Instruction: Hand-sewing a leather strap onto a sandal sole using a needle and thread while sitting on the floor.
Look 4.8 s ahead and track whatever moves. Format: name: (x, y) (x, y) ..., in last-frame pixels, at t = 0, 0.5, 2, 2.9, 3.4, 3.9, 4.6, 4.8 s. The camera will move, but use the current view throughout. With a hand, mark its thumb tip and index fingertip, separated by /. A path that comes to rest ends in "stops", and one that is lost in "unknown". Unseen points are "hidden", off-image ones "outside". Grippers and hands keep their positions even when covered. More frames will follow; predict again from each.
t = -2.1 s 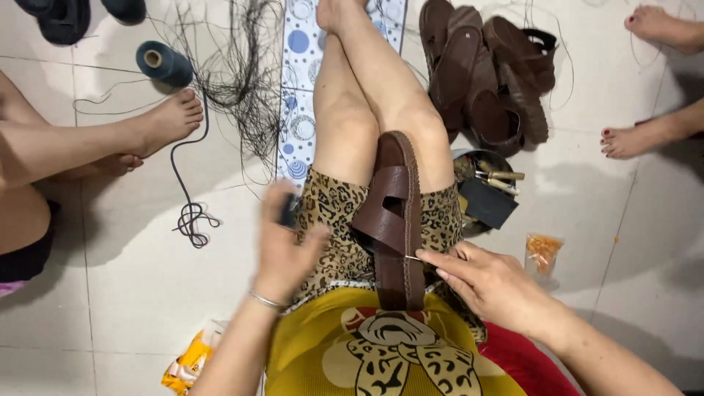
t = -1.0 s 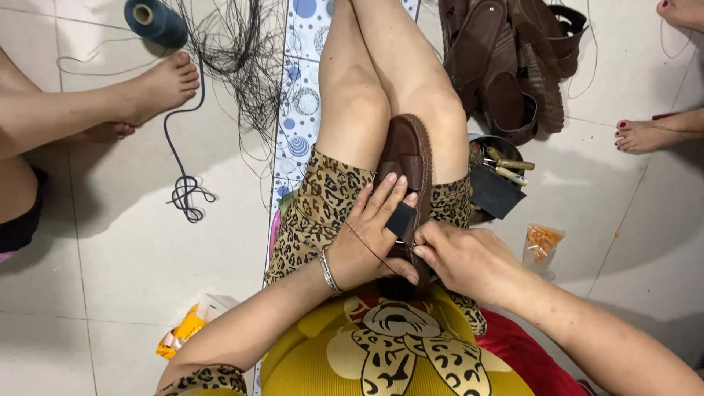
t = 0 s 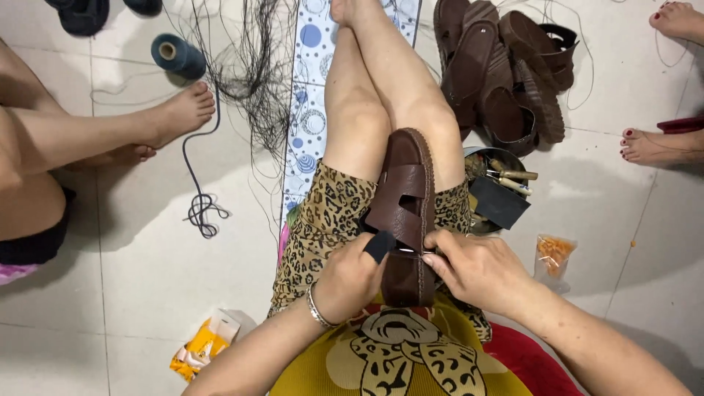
wooden-handled sewing awl: (429, 254) (517, 278) (473, 274) (437, 258) (430, 254) (527, 256) (462, 266) (474, 263)
dark stitching thread: (403, 252) hidden (239, 172) hidden hidden (401, 253) (375, 249) (547, 213)
left hand: (387, 255)/(390, 242) (417, 271)/(424, 237) (224, 152)/(253, 167) (424, 285)/(412, 205) (373, 288)/(371, 281) (382, 258)/(382, 247) (344, 234)/(346, 226) (286, 216)/(282, 207)
right hand: (431, 255)/(440, 244) (501, 284)/(488, 256) (452, 266)/(442, 286) (474, 272)/(437, 245) (430, 258)/(439, 248) (526, 274)/(509, 249) (461, 257)/(455, 241) (586, 209)/(590, 207)

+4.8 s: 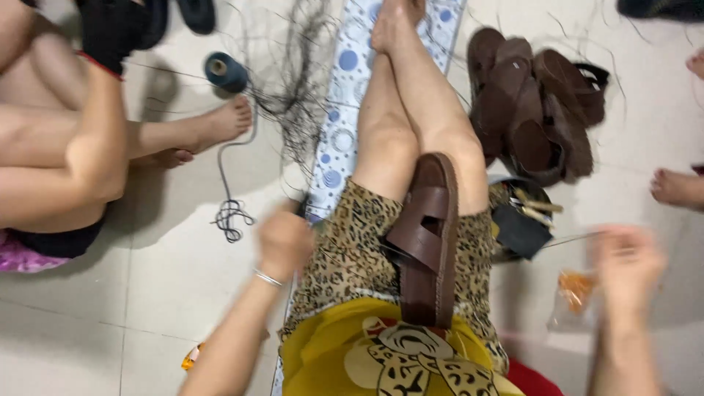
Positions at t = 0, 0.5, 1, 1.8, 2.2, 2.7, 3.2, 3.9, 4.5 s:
brown leather sandal: (427, 238) (427, 238) (427, 238) (435, 237) (433, 237) (444, 247) (440, 255) (437, 246) (434, 239)
wooden-handled sewing awl: (488, 284) (523, 279) (502, 279) (464, 279) (463, 281) (462, 283) (465, 288) (462, 279) (460, 274)
left hand: (307, 221)/(304, 212) (385, 266)/(368, 271) (328, 194)/(331, 231) (433, 300)/(431, 216) (447, 296)/(437, 219) (444, 283)/(442, 224) (359, 134)/(360, 132) (266, 189)/(264, 183) (409, 271)/(394, 258)
right hand: (603, 241)/(607, 239) (509, 265)/(508, 241) (496, 247)/(491, 286) (482, 295)/(452, 270) (501, 298)/(466, 260) (466, 290)/(465, 275) (467, 294)/(474, 281) (463, 286)/(471, 273) (460, 281)/(469, 266)

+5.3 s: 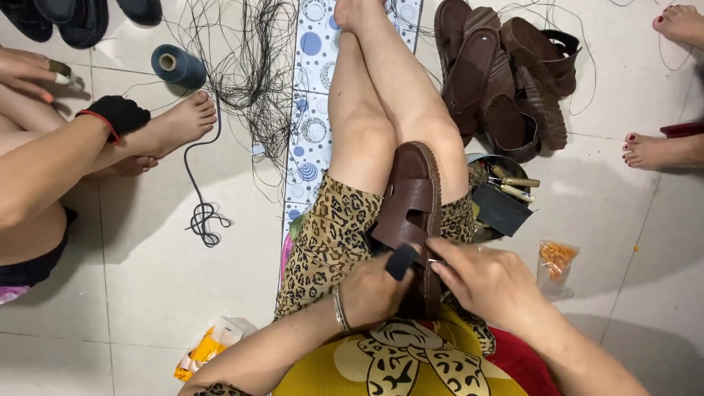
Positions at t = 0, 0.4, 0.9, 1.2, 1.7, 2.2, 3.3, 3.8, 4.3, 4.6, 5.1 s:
wooden-handled sewing awl: (436, 262) (498, 269) (491, 265) (477, 297) (530, 277) (502, 281) (483, 265) (439, 267) (672, 287) (624, 271) (526, 239)
dark stitching thread: hidden (452, 263) (453, 257) hidden hidden hidden (434, 262) (489, 259) (533, 251) (513, 235) (479, 208)
left hand: (408, 263)/(415, 248) (381, 251)/(387, 230) (376, 256)/(378, 239) (372, 261)/(368, 249) (374, 261)/(367, 253) (373, 262)/(366, 254) (367, 263)/(350, 267) (370, 264)/(361, 260) (344, 279)/(353, 286) (385, 180)/(391, 171) (270, 135)/(270, 138)
right hand: (446, 264)/(442, 238) (482, 279)/(471, 266) (460, 269)/(456, 270) (456, 297)/(455, 299) (514, 275)/(501, 275) (475, 293)/(467, 275) (465, 271)/(458, 275) (457, 254)/(451, 248) (688, 267)/outside (451, 282)/(436, 268) (513, 213)/(502, 210)

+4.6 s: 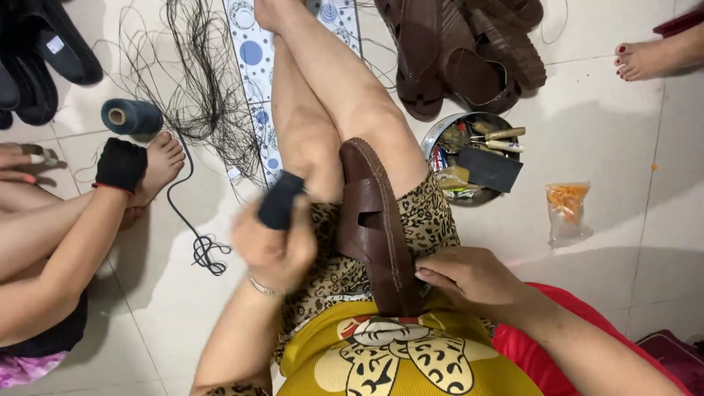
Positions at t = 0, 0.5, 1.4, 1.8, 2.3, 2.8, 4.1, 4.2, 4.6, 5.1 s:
wooden-handled sewing awl: (627, 210) (494, 208) (404, 253) (404, 254) (482, 254) (473, 262) hidden hidden hidden (416, 250)
dark stitching thread: (487, 204) (441, 186) hidden hidden hidden hidden (188, 207) (165, 207) hidden hidden
left hand: (305, 199)/(310, 187) (219, 169)/(222, 170) (378, 277)/(343, 229) (366, 272)/(367, 265) (300, 245)/(284, 219) (338, 254)/(330, 244) (139, 199)/(163, 200) (115, 190)/(141, 189) (170, 170)/(190, 182) (381, 278)/(336, 193)
right hand: (424, 272)/(409, 260) (475, 184)/(465, 183) (404, 260)/(409, 249) (402, 258)/(409, 244) (447, 272)/(457, 267) (449, 262)/(436, 262) (448, 238)/(440, 218) (424, 275)/(416, 267) (459, 205)/(458, 227) (436, 266)/(404, 243)

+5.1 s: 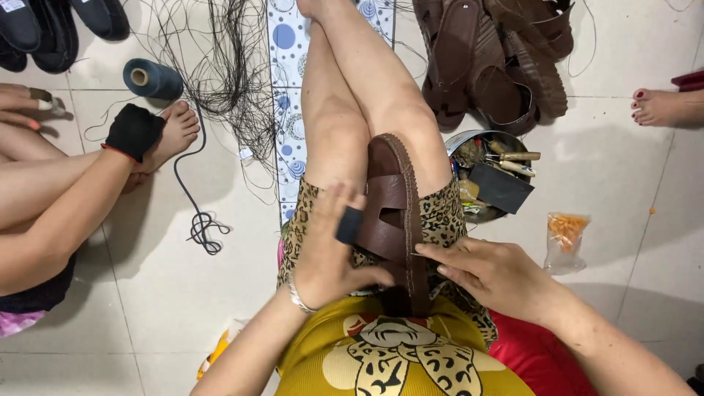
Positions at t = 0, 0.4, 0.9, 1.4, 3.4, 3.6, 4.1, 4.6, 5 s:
wooden-handled sewing awl: (429, 256) (430, 255) (432, 251) (416, 244) hidden hidden hidden (426, 254) hidden
dark stitching thread: hidden hidden hidden hidden (509, 243) (212, 209) hidden hidden hidden
left hand: (390, 281)/(357, 189) (417, 282)/(390, 202) (390, 273)/(364, 225) (373, 257)/(374, 242) (241, 219)/(258, 226) (198, 192)/(227, 185) (171, 172)/(192, 174) (387, 263)/(350, 190) (414, 275)/(389, 201)
right hand: (447, 275)/(418, 248) (461, 273)/(433, 240) (431, 260)/(436, 247) (424, 244)/(429, 243) unknown

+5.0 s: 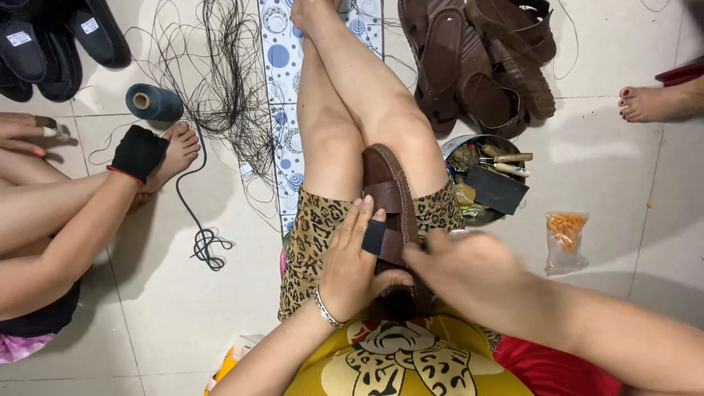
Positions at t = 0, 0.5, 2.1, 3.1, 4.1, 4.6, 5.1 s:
left hand: (407, 283)/(380, 211) (358, 311)/(368, 291) (193, 218)/(207, 228) (276, 222)/(245, 185) (373, 273)/(345, 235) (367, 268)/(360, 252) (373, 268)/(362, 241)
right hand: (427, 271)/(412, 245) (405, 257)/(415, 251) (577, 204)/(579, 189) (455, 260)/(434, 234) (409, 254)/(413, 246) (410, 249)/(416, 246) (495, 277)/(454, 243)

